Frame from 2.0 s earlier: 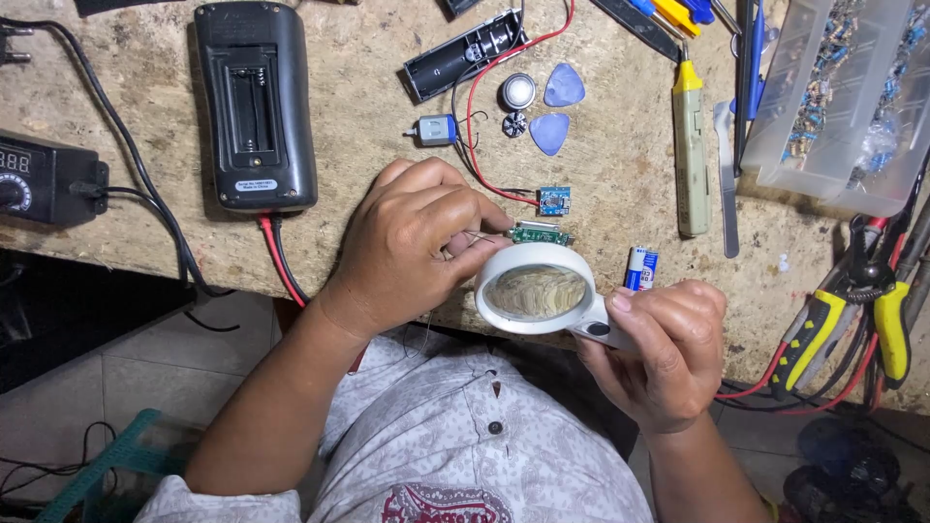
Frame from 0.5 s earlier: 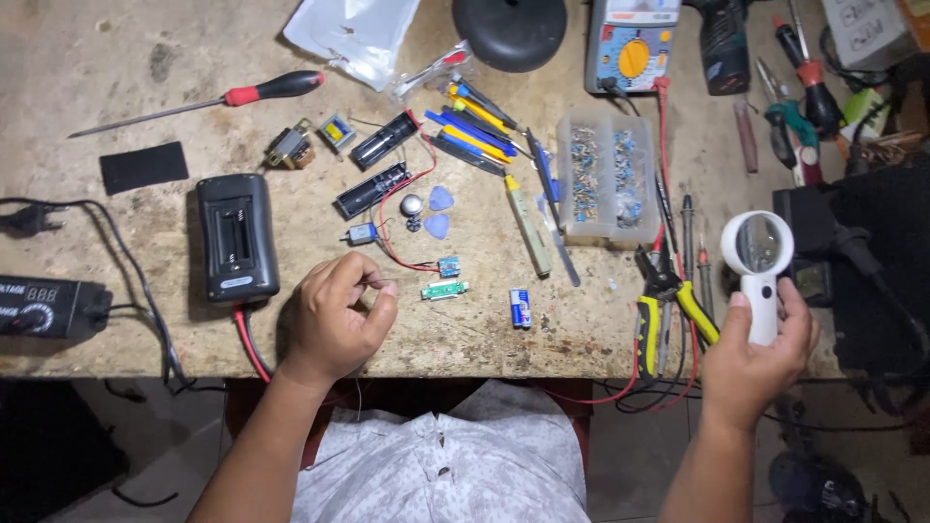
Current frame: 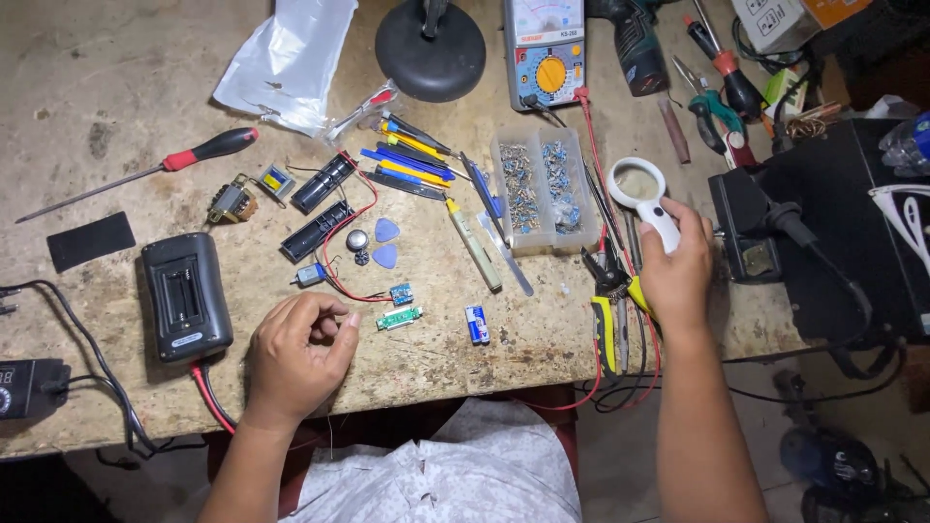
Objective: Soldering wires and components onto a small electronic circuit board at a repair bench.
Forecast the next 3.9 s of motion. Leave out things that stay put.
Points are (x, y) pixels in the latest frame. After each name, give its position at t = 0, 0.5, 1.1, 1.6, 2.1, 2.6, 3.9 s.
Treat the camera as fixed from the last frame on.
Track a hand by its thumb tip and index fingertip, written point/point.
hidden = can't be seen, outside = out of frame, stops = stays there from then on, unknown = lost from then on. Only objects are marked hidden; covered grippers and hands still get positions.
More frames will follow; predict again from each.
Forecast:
white magnifying glass: (647, 200) (627, 166) (617, 169) (621, 163) (624, 166) stops
thin solder wire: (328, 421) (338, 414) (332, 390) (327, 371) stops
left hand: (354, 317)/(343, 316) (354, 323)/(339, 307) (383, 259)/(367, 262) (344, 316)/(305, 289) (345, 316)/(309, 285) (347, 315)/(314, 283) (349, 310)/(318, 282)
right hand: (646, 229)/(665, 204) (616, 184)/(641, 157) (613, 185)/(636, 152) (627, 170)/(646, 141) (589, 154)/(564, 135) (562, 160)/(558, 146) (580, 136)/(570, 137)

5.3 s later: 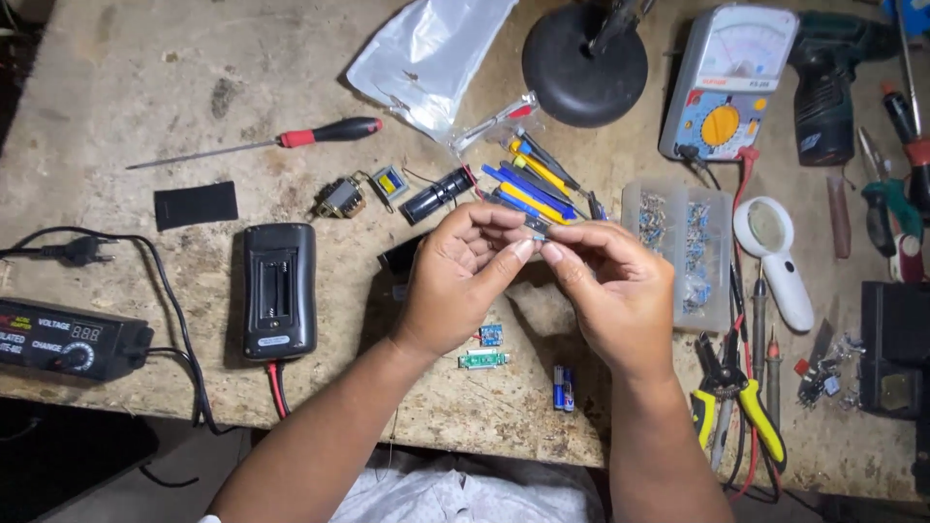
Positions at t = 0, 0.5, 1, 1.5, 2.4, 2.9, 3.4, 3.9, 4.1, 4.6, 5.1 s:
small blue resistor: (538, 240) (547, 246) (538, 239) (537, 237) (559, 288) (733, 252) hidden hidden hidden hidden hidden
left hand: (528, 245)/(521, 220) (530, 253)/(518, 234) (523, 242)/(507, 227) (528, 247)/(515, 222) (542, 271)/(542, 279) (562, 269)/(562, 251) (557, 262)/(554, 252) stops
right hand: (546, 245)/(555, 228) (560, 246)/(560, 242) (550, 243)/(550, 239) (548, 242)/(549, 235) (577, 297)/(571, 296) (733, 262)/(737, 254) (695, 279)/(696, 266) (686, 297)/(669, 288) (692, 289)/(680, 281) (671, 285)/(666, 261) (670, 283)/(660, 262)

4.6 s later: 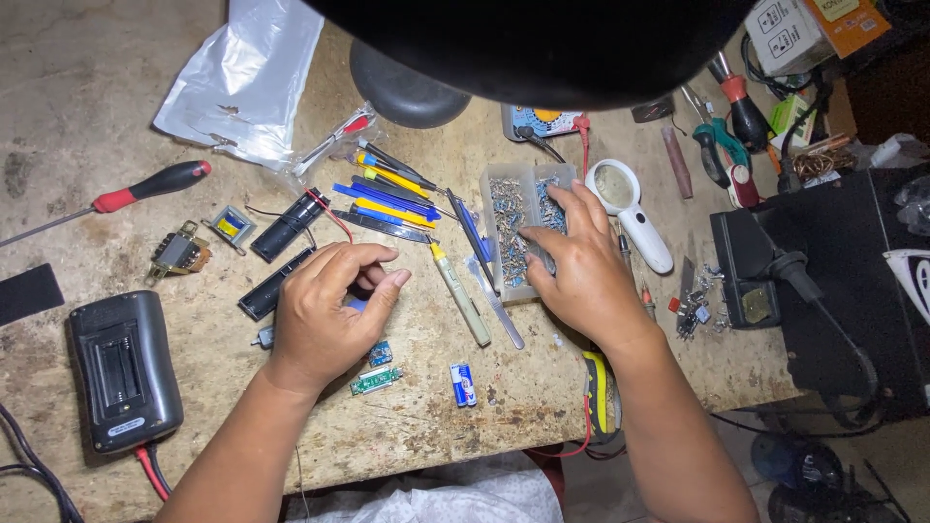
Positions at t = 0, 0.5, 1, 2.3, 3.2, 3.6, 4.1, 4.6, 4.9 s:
white magnifying glass: (629, 212) (629, 212) (629, 212) (514, 269) (374, 219) (495, 280) (504, 299) (502, 279) (505, 280)
yellow-handled wire stripper: (604, 360) (604, 360) (604, 360) (604, 360) (632, 334) (667, 303) stops
red and grey multimeter probe: (652, 324) (652, 324) (652, 324) (652, 324) (598, 357) (597, 347) stops
left hand: (398, 268)/(392, 255) (400, 269)/(395, 257) (399, 271)/(394, 259) (538, 312)/(544, 302) (417, 234)/(351, 199) (476, 299)/(480, 267) (492, 310)/(489, 284) (495, 296)/(489, 264) (497, 299)/(489, 265)
right hand: (532, 260)/(525, 238) (530, 258)/(520, 241) (535, 249)/(543, 215) (529, 318)/(552, 317) (588, 337)/(609, 301) (601, 234)/(625, 203) (565, 210)/(565, 193) (543, 216)/(551, 187) (542, 216)/(546, 193)

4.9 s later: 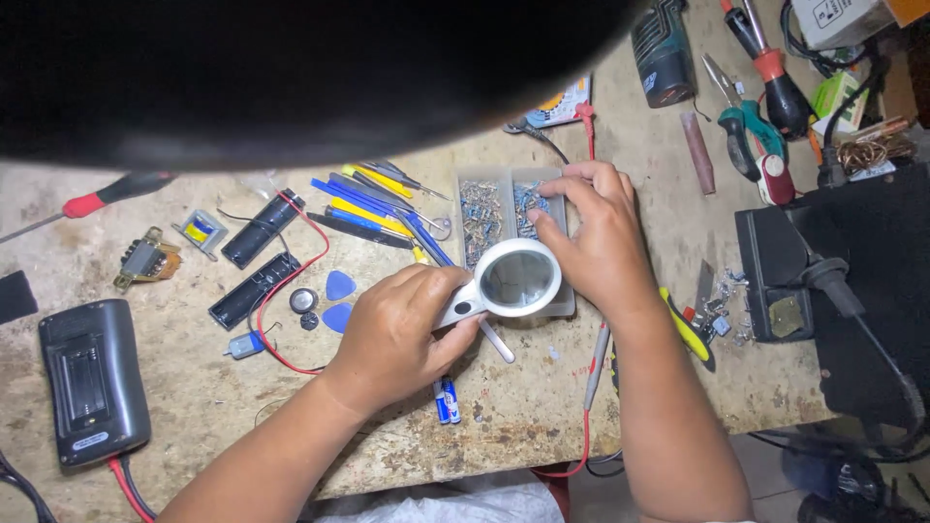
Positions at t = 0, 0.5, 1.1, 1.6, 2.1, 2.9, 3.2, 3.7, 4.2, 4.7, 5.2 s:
white magnifying glass: (498, 286) (503, 278) (521, 264) (524, 258) (522, 261) (519, 263) (519, 262) (521, 266) (525, 274) stops
left hand: (479, 314)/(471, 277) (489, 309)/(476, 275) (501, 291)/(498, 257) (504, 289)/(498, 249) (508, 292)/(493, 257) (506, 292)/(491, 257) (505, 291)/(490, 257) (507, 296)/(492, 259) (509, 300)/(497, 264) stops
right hand: (537, 218)/(542, 192) (545, 221)/(545, 200) (549, 228)/(548, 203) (555, 224)/(547, 203) (575, 242)/(525, 189) (567, 241)/(528, 199) (559, 233)/(528, 202) (547, 206)/(545, 185) (548, 216)/(549, 207) (548, 232)/(542, 218) (547, 238)/(540, 218)

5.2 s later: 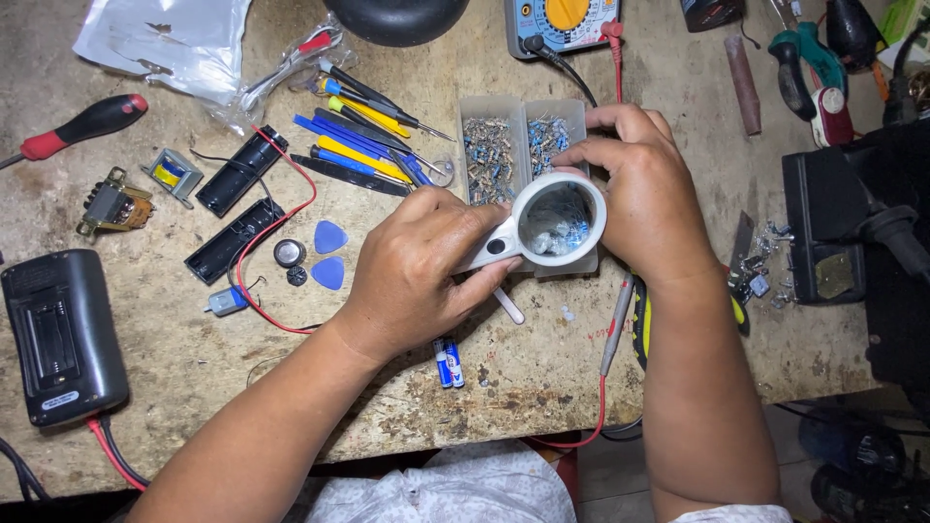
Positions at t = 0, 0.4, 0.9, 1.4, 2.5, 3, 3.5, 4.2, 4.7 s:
white magnifying glass: (535, 228) (535, 228) (512, 212) (309, 234) outside outside outside stops
thin red wire: (256, 238) (256, 238) (256, 238) (256, 238) (256, 238) (256, 238) (256, 238) (271, 247) (256, 259)
thin solder wire: hidden hidden hidden hidden (263, 417) (263, 417) (263, 417) (284, 459) (280, 471)
small resistor: hidden hidden hidden hidden (567, 148) (578, 142) (522, 255) (366, 344) (368, 351)
left hand: (518, 257)/(506, 215) (517, 259)/(505, 213) (493, 246)/(481, 191) (306, 289)/(233, 238) outside outside outside (306, 343)/(300, 343) (297, 354)/(290, 353)
right hand: (563, 184)/(555, 160) (549, 184)/(546, 164) (565, 185)/(552, 171) (552, 162)/(555, 155) (585, 135)/(580, 132) (602, 125)/(591, 131) (539, 269)/(529, 251) (383, 366)/(375, 343) (378, 367)/(378, 347)

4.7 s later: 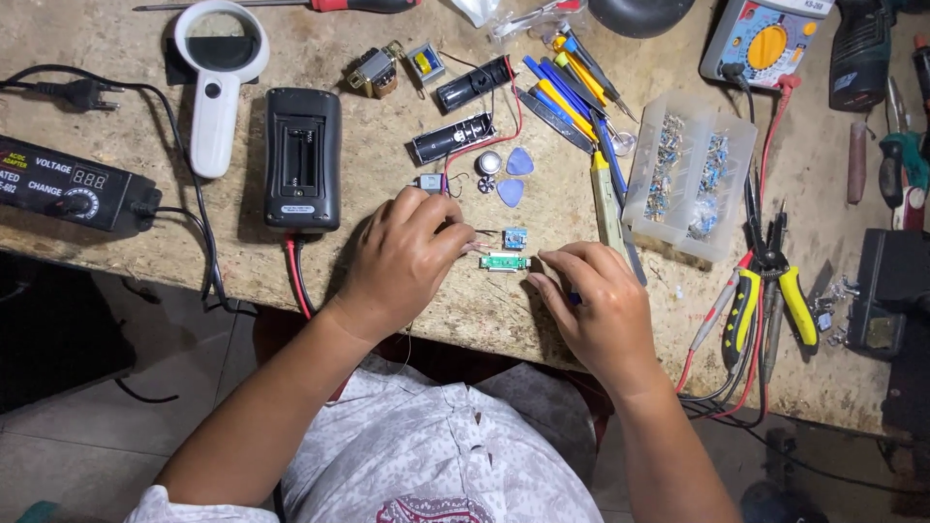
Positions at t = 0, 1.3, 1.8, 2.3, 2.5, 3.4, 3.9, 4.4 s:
soldering iron: hidden hidden (694, 342) (611, 338) (583, 341) (563, 339) stops
thin solder wire: (410, 338) (413, 337) (428, 348) (422, 362) stops
left hand: (467, 244)/(461, 240) (459, 251)/(469, 246) (468, 263)/(463, 260) stops
right hand: (538, 272)/(543, 256) (905, 394)/(896, 374) (692, 361)/(705, 328) (606, 340)/(619, 324) (572, 347)/(589, 328) (553, 344)/(562, 332) stops

